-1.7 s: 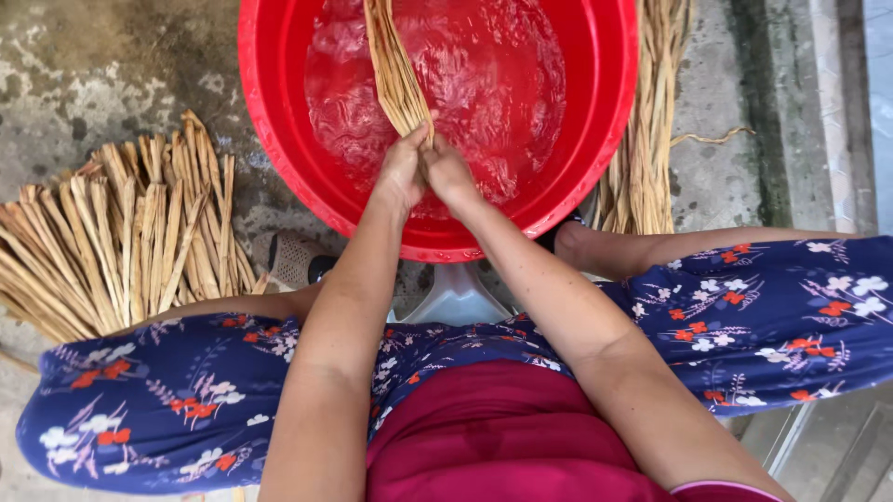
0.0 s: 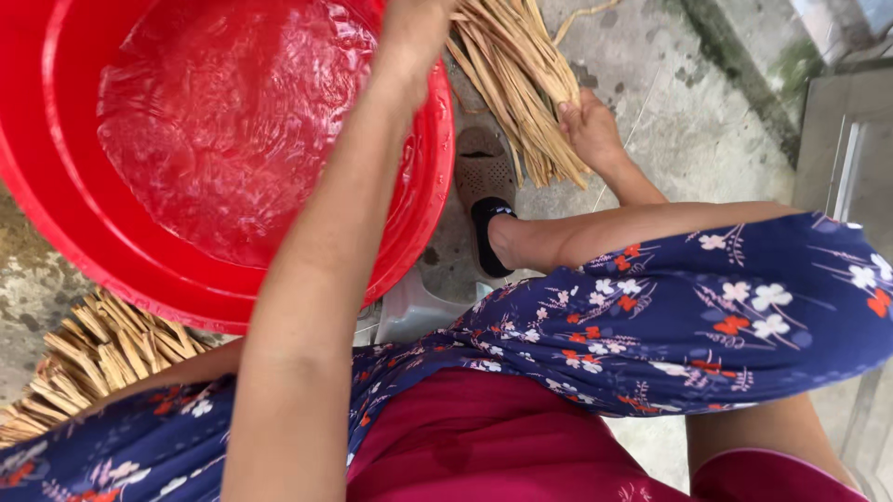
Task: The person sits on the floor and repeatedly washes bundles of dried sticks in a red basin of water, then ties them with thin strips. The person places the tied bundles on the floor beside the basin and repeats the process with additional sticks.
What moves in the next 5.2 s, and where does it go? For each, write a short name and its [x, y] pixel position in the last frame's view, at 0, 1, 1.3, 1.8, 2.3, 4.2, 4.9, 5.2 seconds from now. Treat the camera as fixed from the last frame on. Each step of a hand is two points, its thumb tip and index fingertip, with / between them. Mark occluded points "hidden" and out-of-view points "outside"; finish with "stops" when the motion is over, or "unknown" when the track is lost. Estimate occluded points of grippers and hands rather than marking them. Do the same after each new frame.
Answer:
large bundle of dried sticks: [505, 63] [499, 80] [505, 77] [505, 77] [505, 77] hidden outside [31, 416]
thin crinkled tying strip: [583, 14] [583, 14] [583, 14] [583, 14] outside hidden outside outside
right hand: [561, 99]/[561, 101] [591, 156]/[592, 149] [618, 185]/[592, 183] [618, 125]/[617, 116] [546, 28]/[557, 35] unknown

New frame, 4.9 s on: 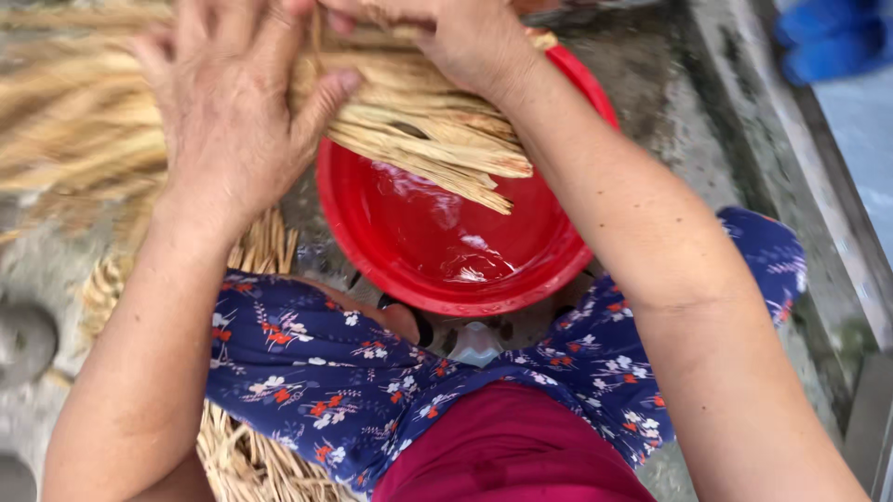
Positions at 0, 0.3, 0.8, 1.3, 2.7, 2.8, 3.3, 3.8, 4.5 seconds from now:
large bundle of dried sticks: [279, 105] [288, 205] [326, 214] [323, 217] [310, 222] [310, 221] [310, 228] stops
thin crinkled tying strip: [315, 56] [320, 171] [373, 180] [380, 190] [397, 206] [396, 205] [398, 211] [389, 206] [385, 214]
left hand: [341, 99]/[306, 36] [335, 188]/[325, 158] [372, 177]/[370, 170] [379, 175]/[373, 167] [389, 188]/[388, 182] [390, 189]/[385, 189] [390, 194]/[388, 187] [378, 193]/[375, 191] [363, 195]/[365, 184]
right hand: outside/[344, 12] [296, 139]/[295, 150] [354, 140]/[351, 145] [356, 166]/[324, 154] [389, 183]/[403, 197] [378, 173]/[389, 187] [394, 196]/[407, 199] [378, 163]/[391, 156] [352, 203]/[368, 205]

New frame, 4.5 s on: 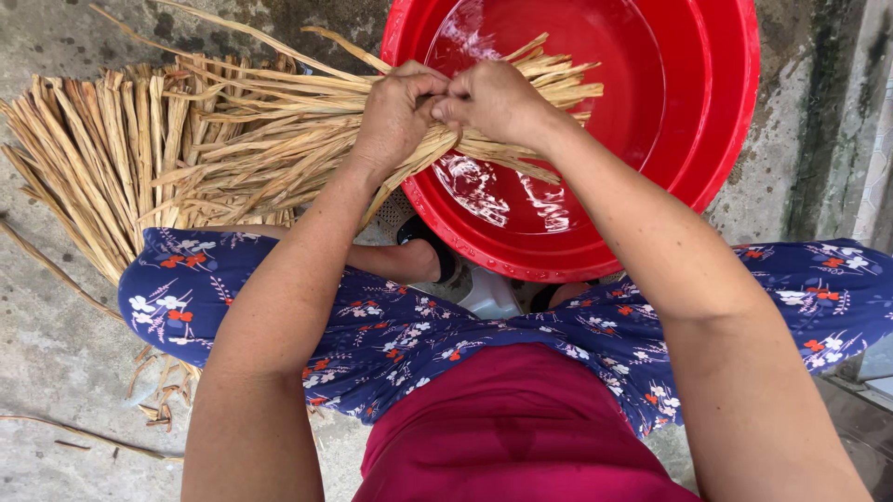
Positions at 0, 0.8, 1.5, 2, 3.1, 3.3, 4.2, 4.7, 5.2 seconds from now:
large bundle of dried sticks: [370, 125] [366, 126] [359, 134] [360, 139] [356, 142] [364, 141] [387, 158] [454, 169] [445, 165]
thin crinkled tying strip: [458, 131] [455, 126] [454, 114] [448, 122] [441, 136] [433, 131] [371, 171] hidden hidden
left hand: [445, 103]/[452, 90] [458, 114]/[443, 100] [435, 153]/[432, 103] [434, 153]/[426, 104] [427, 135]/[419, 123] [423, 133]/[414, 119] [452, 125]/[473, 20] [467, 246]/outside [469, 249]/[458, 47]
right hand: [436, 113]/[451, 120] [455, 77]/[470, 78] [464, 129]/[474, 123] [455, 123]/[459, 128] [468, 166]/[467, 180] [519, 162]/[494, 161] [468, 177]/[460, 135] [500, 271]/[567, 50] [449, 183]/[487, 55]

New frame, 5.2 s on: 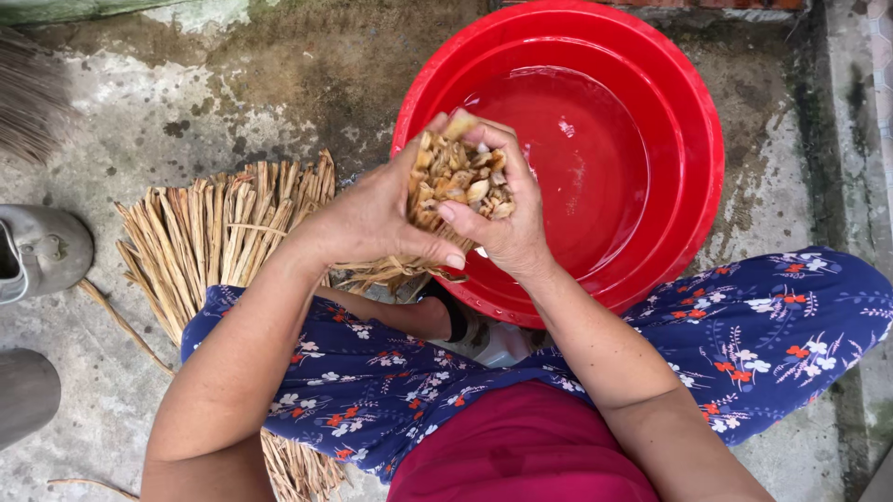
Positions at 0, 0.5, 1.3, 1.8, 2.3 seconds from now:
large bundle of dried sticks: [440, 202] [418, 214] [401, 218] [400, 208] [369, 194]
left hand: [465, 270]/[446, 116] [458, 220]/[438, 155] [433, 205]/[434, 151] [411, 207]/[414, 166] [376, 204]/[378, 173]
right hand: [438, 211]/[467, 119] [409, 169]/[433, 152] [397, 117]/[404, 151] [385, 156]/[382, 73] [764, 140]/[754, 146]

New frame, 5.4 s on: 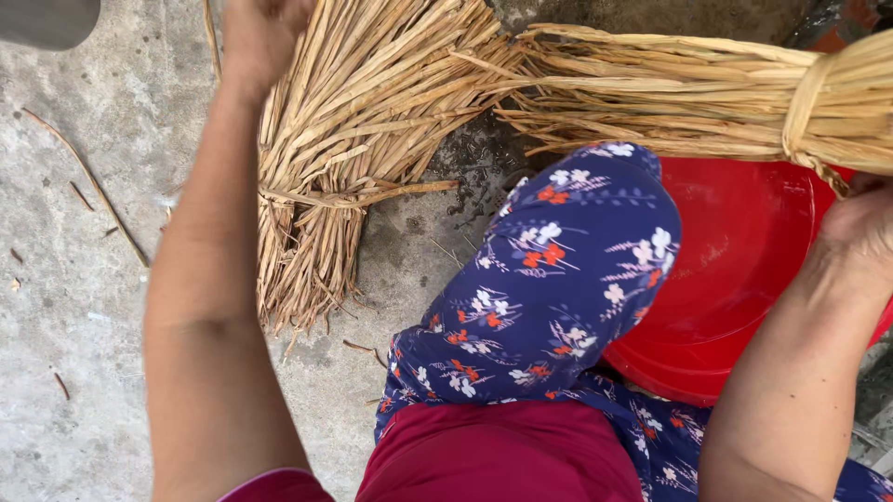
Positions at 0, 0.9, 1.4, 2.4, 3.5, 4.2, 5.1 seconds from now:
large bundle of dried sticks: [726, 100] [754, 124] [658, 156] [621, 148] [621, 148] [624, 146] [668, 188]
thin crinkled tying strip: [801, 112] [786, 136] [651, 158] [654, 153] [654, 153] [663, 151] [654, 243]
long flat tying strip: hidden hidden outside [790, 284] outside [772, 316] [772, 316]
left hand: outside outside outside [688, 294]/[677, 302] [680, 291]/[655, 284] [757, 258]/[841, 169] [778, 279]/[838, 182]
right hand: outside outside [767, 188]/[767, 150] [713, 269]/[705, 267] outside [692, 238]/[688, 231] [777, 230]/[794, 209]

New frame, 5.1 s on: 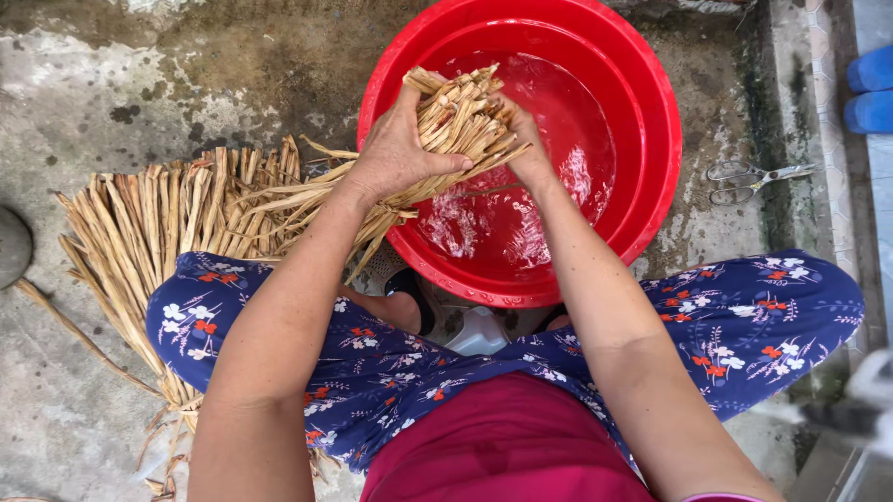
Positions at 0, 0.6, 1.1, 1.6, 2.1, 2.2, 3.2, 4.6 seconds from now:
large bundle of dried sticks: [384, 167] [382, 177] [387, 189] [390, 193] [388, 175] [392, 170] [385, 153] [381, 191]
long flat tying strip: [488, 191] [499, 181] [593, 91] [440, 160] [419, 161] [417, 160] [426, 148] [427, 142]
left hand: [467, 170]/[435, 84] [467, 172]/[427, 94] [459, 181]/[448, 102] [418, 101]/[432, 102] [378, 65]/[404, 88] [379, 58]/[408, 79] [366, 7]/[377, 26] [380, 74]/[410, 85]
right hand: [486, 125]/[480, 105] [502, 221]/[490, 191] [443, 136]/[439, 117] [432, 110]/[443, 93] [477, 141]/[464, 132] [474, 143]/[471, 144] [452, 186]/[439, 191] [401, 78]/[425, 89]

